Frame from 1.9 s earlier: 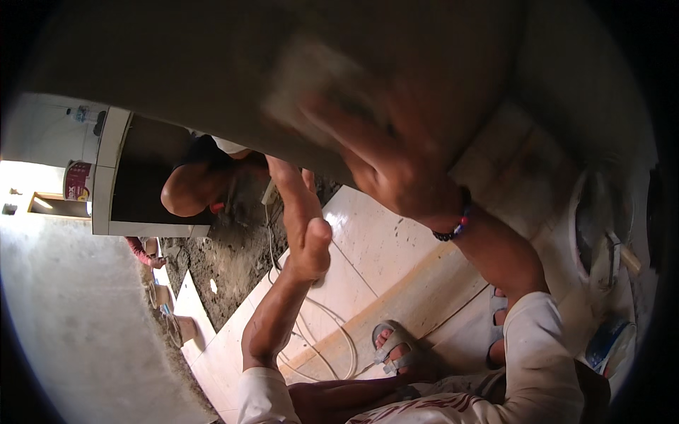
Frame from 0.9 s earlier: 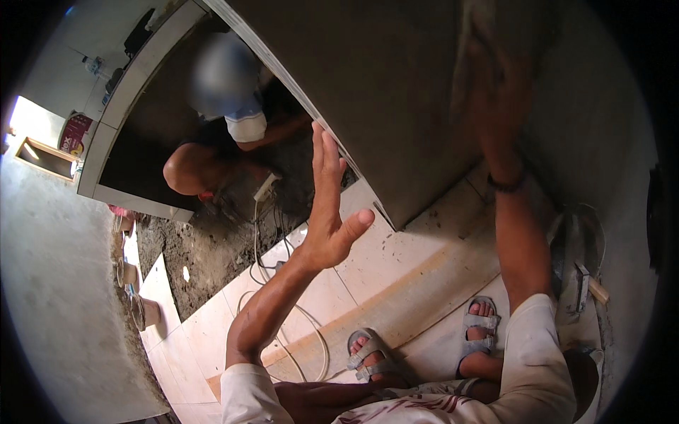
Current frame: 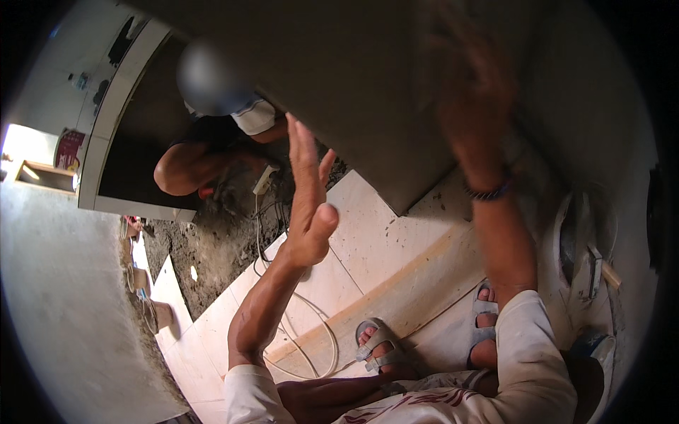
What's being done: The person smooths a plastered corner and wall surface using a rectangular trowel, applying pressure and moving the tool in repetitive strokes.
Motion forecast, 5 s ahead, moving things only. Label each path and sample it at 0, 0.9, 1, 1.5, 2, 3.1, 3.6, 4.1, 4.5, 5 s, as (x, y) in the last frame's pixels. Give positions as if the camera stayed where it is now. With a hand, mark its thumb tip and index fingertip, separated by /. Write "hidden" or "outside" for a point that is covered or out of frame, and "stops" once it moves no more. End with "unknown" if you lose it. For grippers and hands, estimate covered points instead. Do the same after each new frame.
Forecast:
rectangular plastering trowel: (440, 53) (415, 88) (324, 144) (337, 144) (357, 173) (461, 102) (478, 43) outside outside (414, 19)
left hand: (320, 218)/(297, 118) (269, 211)/(291, 123) (273, 213)/(296, 123) (271, 212)/(286, 121) (292, 212)/(270, 123) (358, 151)/(281, 120) (359, 194)/(287, 116) (356, 194)/(274, 106) (327, 165)/(315, 85) (317, 153)/(293, 57)
right hand: (436, 93)/(433, 60) (408, 118)/(405, 88) (370, 164)/(352, 151) (362, 176)/(355, 148) (373, 186)/(362, 169) (441, 118)/(448, 93) (468, 54)/(473, 28) outside (422, 38)/outside (426, 18)/outside

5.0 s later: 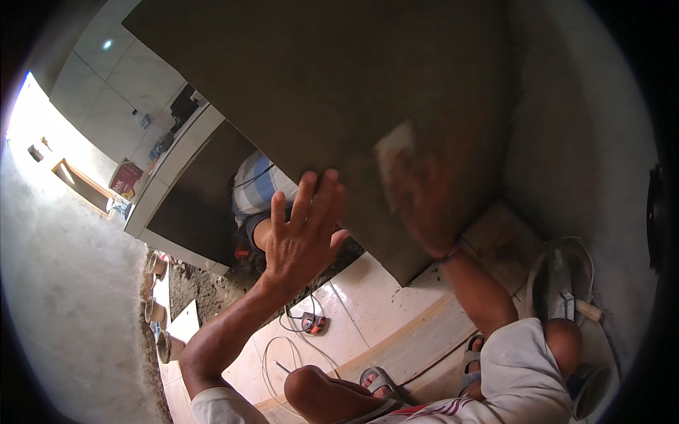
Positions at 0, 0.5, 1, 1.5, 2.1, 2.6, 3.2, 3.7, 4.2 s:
rectangular plastering trowel: (398, 164) (382, 169) (402, 158) (419, 132) (405, 164) (360, 143) (356, 98) (363, 96) (385, 82)
left hand: (346, 236)/(337, 187) (341, 238)/(332, 186) (345, 233)/(337, 182) (353, 229)/(341, 176) (347, 214)/(326, 161) (335, 165)/(270, 143) (335, 161)/(272, 143) (347, 156)/(277, 136) (338, 164)/(285, 135)
right hand: (405, 161)/(401, 140) (387, 171)/(378, 150) (403, 173)/(392, 152) (418, 143)/(413, 119) (406, 157)/(402, 134) (373, 139)/(358, 113) (364, 98)/(343, 75) (371, 98)/(351, 80) (387, 105)/(372, 82)

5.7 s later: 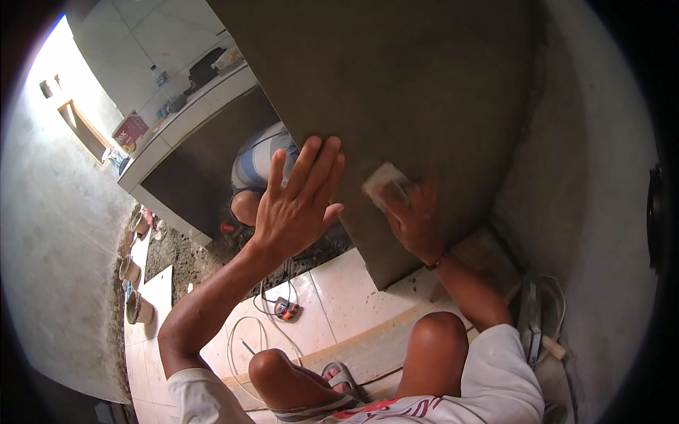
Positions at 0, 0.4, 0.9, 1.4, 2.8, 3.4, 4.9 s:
rectangular plastering trowel: (390, 195) (442, 101) (374, 152) (397, 201) (276, 1) outside outside
left hand: (333, 213)/(337, 160) (334, 216)/(338, 163) (333, 216)/(338, 161) (349, 218)/(360, 170) (192, 24)/outside outside unknown
right hand: (388, 202)/(375, 183) (422, 120)/(426, 88) (380, 183)/(368, 155) (398, 211)/(389, 192) (301, 18)/outside outside outside

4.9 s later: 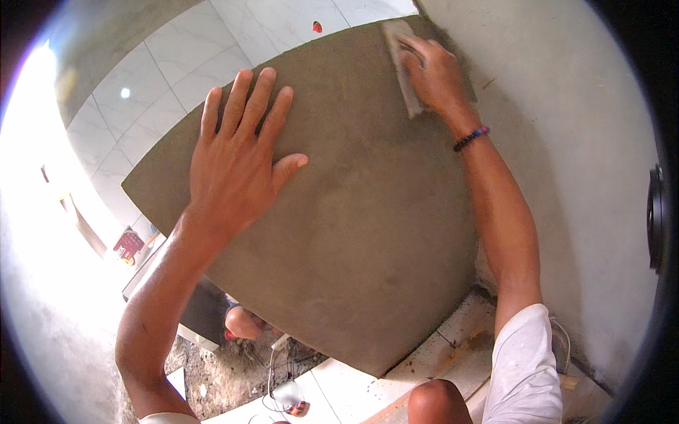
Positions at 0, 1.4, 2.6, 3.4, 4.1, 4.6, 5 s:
rectangular plastering trowel: (406, 67) (436, 150) (437, 118) (452, 210) (367, 160) (378, 176) (364, 229)
right hand: (402, 65)/(400, 46) (431, 144)/(435, 125) (437, 114)/(439, 95) (450, 211)/(455, 194) (369, 173)/(367, 143) (375, 177)/(377, 151) (361, 236)/(359, 208)

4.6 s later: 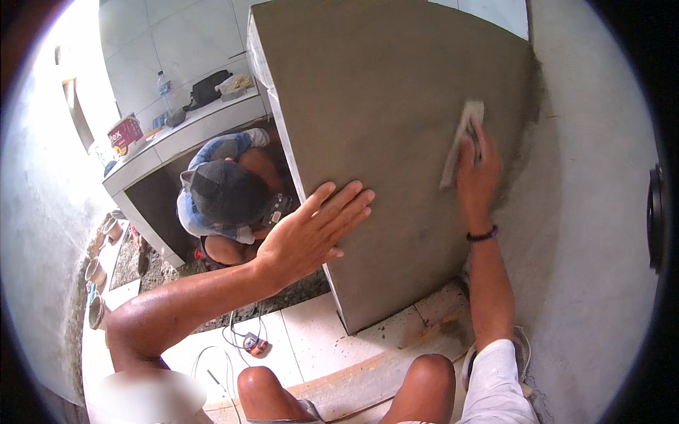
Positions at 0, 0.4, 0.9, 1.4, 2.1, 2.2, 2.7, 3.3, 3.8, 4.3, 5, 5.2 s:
rectangular plastering trowel: (464, 143) (441, 182) (430, 219) (399, 225) (386, 246) (385, 239) (405, 219) (371, 209) (362, 222) (378, 120) (376, 224) (418, 168)
left hand: (341, 259)/(367, 214) (329, 270)/(319, 214) (344, 216)/(300, 168) (334, 207)/(292, 171) (345, 238)/(325, 205) (342, 242)/(325, 209) (336, 261)/(344, 221) (333, 256)/(341, 213) (339, 222)/(285, 177) (337, 216)/(298, 184) (323, 218)/(302, 183) (325, 219)/(303, 183)
right hand: (462, 143)/(470, 122) (435, 187)/(444, 162) (424, 224)/(427, 202) (392, 233)/(391, 207) (379, 256)/(377, 235) (374, 254)/(372, 231) (392, 240)/(399, 212) (372, 235)/(378, 200) (364, 245)/(366, 215) (384, 137)/(383, 91) (381, 232)/(373, 205) (418, 171)/(424, 139)

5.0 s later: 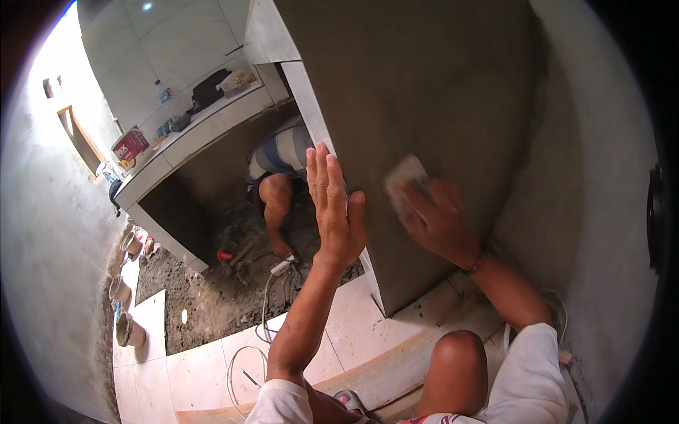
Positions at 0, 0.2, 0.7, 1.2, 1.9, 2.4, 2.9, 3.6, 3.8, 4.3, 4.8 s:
rectangular plastering trowel: (411, 191) (446, 129) (445, 124) (354, 154) (450, 187) (442, 194) (449, 199) (413, 215) (435, 199) (421, 186) (443, 206)
left hand: (357, 190)/(332, 154) (359, 191)/(334, 154) (368, 193)/(340, 155) (334, 198)/(301, 154) (334, 196)/(284, 141) (363, 243)/(367, 196) (346, 243)/(362, 197) (341, 264)/(366, 229) (346, 267)/(373, 238) (341, 275)/(367, 245) (339, 274)/(365, 242)
right hand: (417, 200)/(406, 171) (446, 132)/(448, 99) (442, 127)/(440, 92) (369, 166)/(353, 125) (445, 193)/(448, 167) (431, 205)/(437, 177) (439, 210)/(447, 183) (411, 230)/(410, 205) (424, 217)/(430, 190) (416, 206)/(420, 175) (435, 215)/(442, 191)

